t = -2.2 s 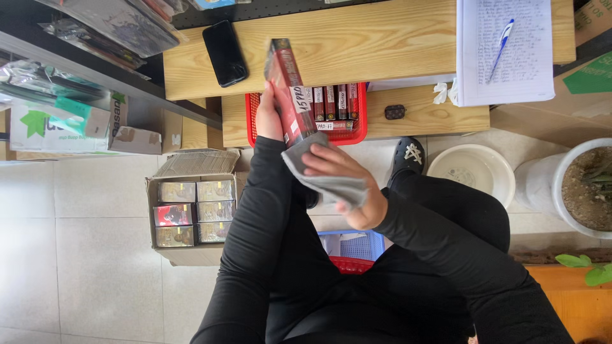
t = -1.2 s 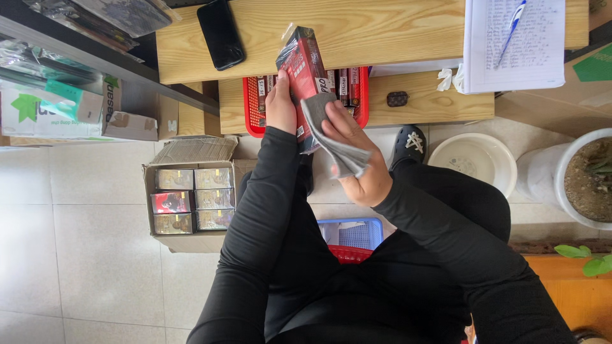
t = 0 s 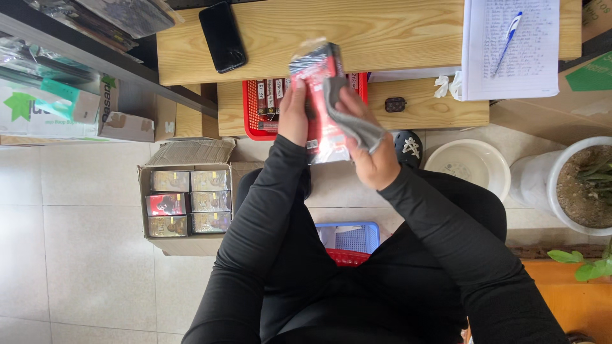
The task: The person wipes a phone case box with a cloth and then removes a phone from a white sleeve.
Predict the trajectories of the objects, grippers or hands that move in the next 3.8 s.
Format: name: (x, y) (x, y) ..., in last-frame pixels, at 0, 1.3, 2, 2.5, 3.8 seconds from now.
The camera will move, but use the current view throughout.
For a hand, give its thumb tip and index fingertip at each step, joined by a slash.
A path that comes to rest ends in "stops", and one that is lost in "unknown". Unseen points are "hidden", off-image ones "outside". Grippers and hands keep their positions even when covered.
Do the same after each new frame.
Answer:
red and black gorilla-print box: (319, 100) (333, 95) (354, 117) (336, 95) (327, 94)
gray cleaning cloth: (350, 117) (336, 132) (411, 92) (328, 159) (328, 150)
left hand: (300, 82)/(305, 77) (305, 85)/(331, 88) (341, 106)/(354, 91) (320, 94)/(322, 70) (316, 94)/(310, 68)
right hand: (356, 141)/(338, 109) (322, 171)/(313, 126) (434, 87)/(421, 84) (329, 187)/(310, 156) (321, 177)/(311, 148)

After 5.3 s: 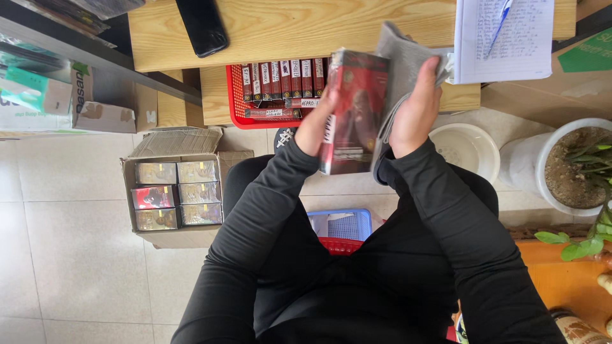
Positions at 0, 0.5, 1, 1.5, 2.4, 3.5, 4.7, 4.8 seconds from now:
red and black gorilla-print box: (356, 112) (328, 85) (357, 118) (298, 68) (343, 111) (346, 122) stops
gray cleaning cloth: (402, 81) (328, 107) (388, 55) (301, 141) (394, 63) (409, 102) (384, 97) (379, 103)
left hand: (336, 93)/(349, 76) (289, 70)/(316, 69) (345, 98)/(372, 111) (263, 52)/(292, 48) (338, 100)/(356, 79) (344, 137)/(357, 88) (349, 143)/(353, 91) (346, 142)/(349, 90)
right hand: (436, 66)/(427, 58) (309, 151)/(303, 102) (413, 56)/(395, 31) (292, 173)/(290, 134) (404, 80)/(375, 38) (458, 124)/(396, 85) (405, 127)/(360, 103) (403, 135)/(359, 113)

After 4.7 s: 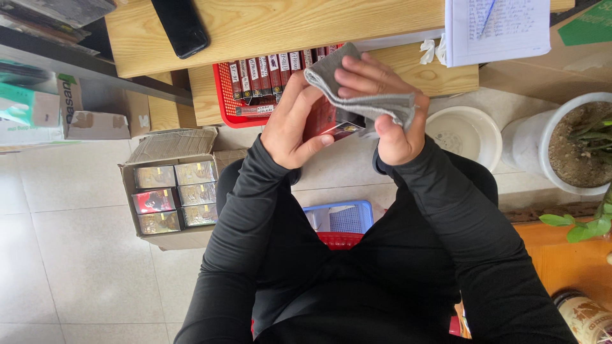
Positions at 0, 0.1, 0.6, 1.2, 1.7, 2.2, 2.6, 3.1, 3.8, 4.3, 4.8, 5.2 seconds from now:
red and black gorilla-print box: (328, 122) (324, 122) (329, 102) (332, 118) (333, 123) (338, 134) (336, 140) (316, 132) (289, 80) (337, 115) (281, 69) (285, 72)
gray cleaning cloth: (361, 94) (356, 100) (394, 75) (377, 95) (376, 87) (384, 64) (372, 78) (379, 91) (298, 129) (362, 53) (306, 129) (293, 110)
left hand: (330, 143)/(332, 88) (326, 142)/(329, 86) (314, 137)/(326, 75) (326, 138)/(337, 80) (327, 140)/(344, 86) (330, 139)/(355, 89) (332, 135)/(350, 89) (317, 112)/(311, 49) (251, 65)/(277, 53) (312, 85)/(345, 80) (234, 70)/(259, 42) (242, 80)/(260, 68)
right hand: (383, 124)/(339, 100) (381, 134)/(339, 111) (427, 70)/(425, 64) (391, 103)/(352, 78) (389, 96)/(356, 66) (423, 31)/(401, 42) (389, 49)/(377, 45) (410, 74)/(356, 88) (278, 178)/(269, 137) (359, 70)/(350, 27) (313, 178)/(297, 125) (286, 150)/(282, 105)

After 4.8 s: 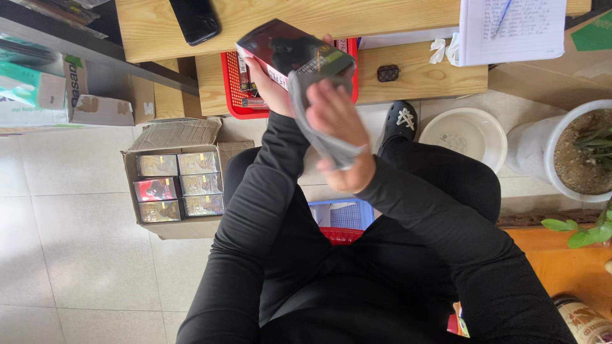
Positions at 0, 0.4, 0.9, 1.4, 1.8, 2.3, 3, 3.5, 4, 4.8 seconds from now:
red and black gorilla-print box: (295, 59) (297, 63) (290, 63) (263, 47) (322, 88) (301, 66) (282, 60) (293, 79) (251, 66) (283, 59)
gray cleaning cloth: (320, 119) (305, 101) (326, 93) (349, 111) (401, 96) (382, 99) (405, 81) (352, 87) (371, 86) (400, 14)
left hand: (247, 58)/(274, 31) (254, 69)/(272, 58) (249, 69)/(260, 49) (232, 64)/(233, 32) (326, 125)/(315, 70) (324, 84)/(307, 70) (252, 58)/(277, 42) (253, 76)/(277, 45) (206, 65)/(244, 43) (244, 52)/(290, 35)
right hand: (324, 170)/(312, 115) (297, 141)/(295, 96) (312, 128)/(327, 83) (383, 107)/(358, 92) (426, 75)/(368, 62) (410, 72)/(367, 61) (429, 87)/(409, 52) (333, 103)/(353, 67) (389, 66)/(378, 71) (433, 8)/(418, 8)

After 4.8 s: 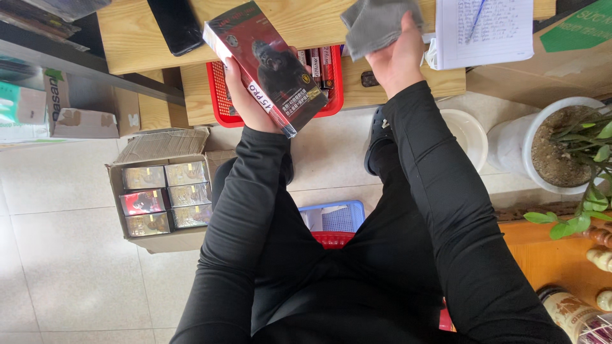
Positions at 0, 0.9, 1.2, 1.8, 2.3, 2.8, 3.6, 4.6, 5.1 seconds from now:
red and black gorilla-print box: (267, 69) (292, 74) (322, 84) (315, 67) (324, 79) (327, 82) (324, 87) (321, 80) (311, 72)
left hand: (228, 63)/(273, 45) (276, 71)/(292, 52) (306, 77)/(313, 61) (328, 95)/(294, 41) (334, 94)/(322, 50) (335, 104)/(326, 52) (333, 115)/(326, 51) (340, 111)/(325, 48) (335, 97)/(287, 31)
right hand: (409, 17)/(395, 18) (413, 28)/(433, 13) (361, 48)/(347, 65) (327, 90)/(331, 65) (347, 84)/(340, 62) (346, 83)/(347, 74) (354, 81)/(346, 72) (365, 67)/(348, 59) (331, 91)/(343, 83)

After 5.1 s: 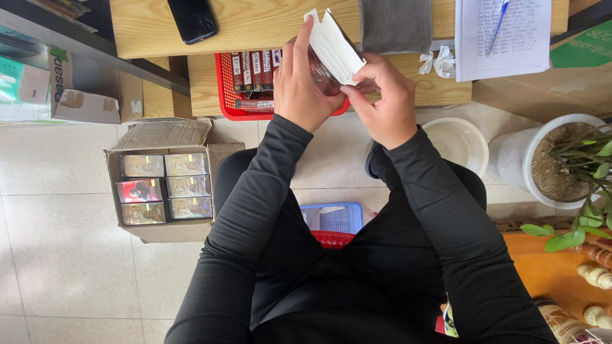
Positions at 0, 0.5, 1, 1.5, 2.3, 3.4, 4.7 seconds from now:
red and black gorilla-print box: (327, 69) (327, 69) (355, 42) (356, 17) (299, 24) (265, 16) (255, 2)
stack of white sleeves: hidden hidden hidden hidden (377, 57) (418, 24) (323, 41)
left hand: (347, 96)/(306, 26) (335, 93)/(302, 32) (321, 68)/(313, 53) (347, 24)/outside (237, 10)/(231, 0) (261, 55)/(259, 57) (338, 80)/(340, 37)
right hand: (346, 90)/(359, 83) (338, 90)/(359, 86) (424, 33)/(438, 40) (430, 18)/(401, 19) (374, 49)/(366, 39) (441, 20)/(449, 23) (358, 71)/(371, 40)

